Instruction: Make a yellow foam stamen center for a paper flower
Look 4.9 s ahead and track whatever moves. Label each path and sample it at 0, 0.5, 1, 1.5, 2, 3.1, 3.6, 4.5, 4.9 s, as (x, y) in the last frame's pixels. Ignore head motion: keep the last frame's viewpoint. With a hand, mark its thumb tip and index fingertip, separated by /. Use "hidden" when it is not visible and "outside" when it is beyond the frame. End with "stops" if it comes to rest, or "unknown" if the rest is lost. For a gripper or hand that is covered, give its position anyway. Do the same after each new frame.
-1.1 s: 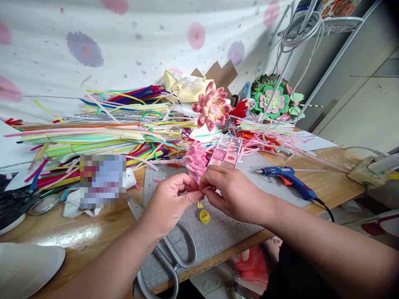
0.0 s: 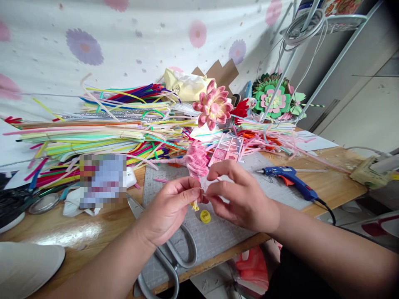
bunch of yellow-tipped white stamens: (196, 203) (202, 214) (200, 206) (197, 199) (199, 201) (199, 198) (198, 199) (201, 194) (199, 197)
left hand: (205, 190)/(203, 193) (211, 202)/(205, 204) (200, 194)/(200, 196) (199, 187)/(200, 188) (200, 189)/(203, 192) (198, 188)/(201, 189) (199, 186)/(200, 191) (192, 190)/(199, 189) (189, 191)/(198, 196)
right hand: (210, 195)/(209, 199) (211, 198)/(215, 207) (207, 192)/(210, 193) (205, 189)/(197, 191) (208, 187)/(203, 190) (203, 190)/(205, 193) (206, 192)/(204, 196) (203, 190)/(205, 194) (201, 194)/(201, 196)

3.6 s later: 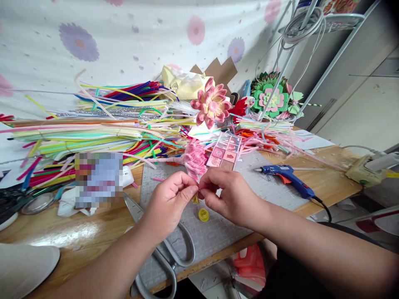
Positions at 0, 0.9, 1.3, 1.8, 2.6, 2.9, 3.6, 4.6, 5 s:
bunch of yellow-tipped white stamens: (196, 198) (199, 193) (197, 195) (192, 194) (201, 195) (200, 201) (199, 206) (200, 213) (198, 213)
left hand: (196, 185)/(197, 190) (189, 189)/(197, 188) (187, 190)/(196, 195) (183, 187)/(189, 192) (200, 190)/(199, 193) (197, 189)/(196, 199) (203, 192)/(200, 198) (206, 201)/(205, 204) (202, 196)/(199, 204)
right hand: (203, 191)/(202, 195) (200, 189)/(203, 192) (199, 192)/(199, 195) (201, 193)/(199, 195) (211, 188)/(207, 191) (213, 190)/(209, 194) (209, 194)/(205, 196) (207, 199)/(205, 204) (213, 210)/(211, 216)

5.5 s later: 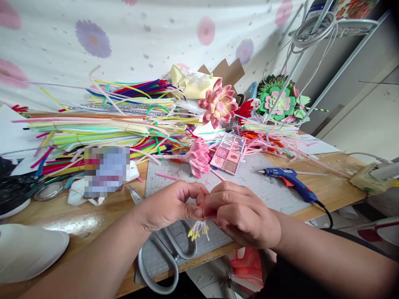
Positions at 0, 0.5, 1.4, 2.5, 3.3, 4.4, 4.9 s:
bunch of yellow-tipped white stamens: (198, 228) (199, 231) (209, 214) (207, 204) (205, 195) (203, 193) (202, 189)
left hand: (211, 215)/(205, 217) (214, 220)/(203, 220) (213, 201)/(212, 204) (209, 190)/(210, 195) (200, 186)/(207, 189) (193, 186)/(200, 185) (192, 179)/(192, 186)
right hand: (216, 222)/(220, 233) (205, 217)/(214, 209) (214, 200)/(211, 203) (211, 191)/(210, 195) (208, 191)/(209, 196) (210, 186)/(208, 193) (219, 190)/(216, 195)

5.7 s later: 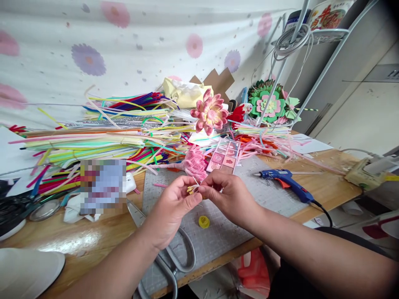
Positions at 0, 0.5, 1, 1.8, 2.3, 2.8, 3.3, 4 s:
bunch of yellow-tipped white stamens: (193, 188) (195, 196) (199, 190) (200, 215) (200, 218) (201, 220) (193, 219) (190, 230)
blue hot glue gun: (284, 179) (284, 179) (284, 179) (284, 179) (284, 179) (284, 179) (284, 179) (295, 170)
left hand: (199, 187)/(199, 184) (202, 191)/(199, 192) (190, 183)/(198, 184) (208, 215)/(205, 212) (204, 217)/(203, 215) (203, 218)/(203, 217) (197, 218)/(199, 220) (189, 226)/(213, 218)
right hand: (199, 187)/(203, 194) (208, 193)/(200, 183) (205, 187)/(208, 191) (205, 213)/(206, 216) (214, 213)/(206, 213) (276, 207)/(272, 207) (260, 204)/(258, 206) (301, 181)/(304, 181)

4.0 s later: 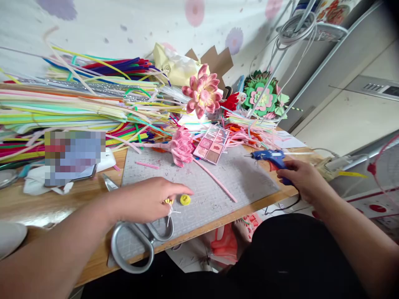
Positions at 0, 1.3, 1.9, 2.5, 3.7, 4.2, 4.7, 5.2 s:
blue hot glue gun: (272, 159) (207, 171) (198, 179) (194, 176) (221, 195) (224, 199) (228, 203) (226, 198)
left hand: (169, 203)/(193, 197) (169, 216)/(186, 206) (168, 218)/(187, 206) (169, 215)/(184, 208) (165, 223)/(187, 208) (176, 222)/(183, 208) (171, 225)/(185, 209) (166, 221)/(186, 209)
right hand: (275, 170)/(278, 170) (202, 183)/(194, 183) (197, 192)/(190, 194) (193, 186)/(189, 195) (219, 208)/(227, 210) unknown

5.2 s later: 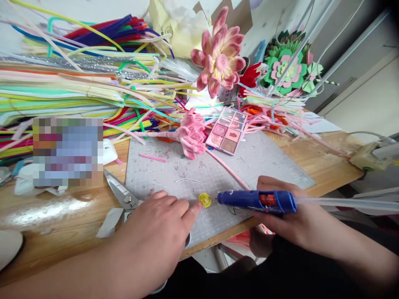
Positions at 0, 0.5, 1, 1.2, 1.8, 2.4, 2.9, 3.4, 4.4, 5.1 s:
bunch of yellow-tipped white stamens: hidden hidden hidden hidden hidden (185, 216) (186, 199) (192, 199) (201, 198) (208, 201)
blue hot glue gun: (257, 201) (255, 202) (261, 208) (265, 213) (272, 213) (264, 194) (329, 146) (320, 161) stops
left hand: (179, 226)/(202, 210) (178, 226)/(201, 212) (179, 226)/(199, 216) (181, 227)/(202, 219) (180, 229)/(200, 224) (182, 214)/(193, 222) (189, 192)/(190, 190) (196, 196)/(186, 184) (204, 197)/(199, 195) (202, 202)/(209, 204)
right hand: (256, 212)/(264, 218) (257, 214)/(264, 219) (267, 221)/(273, 223) (270, 225)/(270, 227) (277, 224)/(276, 227) (263, 212)/(266, 208) (324, 146)/(322, 154) (278, 173)/(270, 170) (209, 194)/(202, 196) (222, 199)/(213, 202)

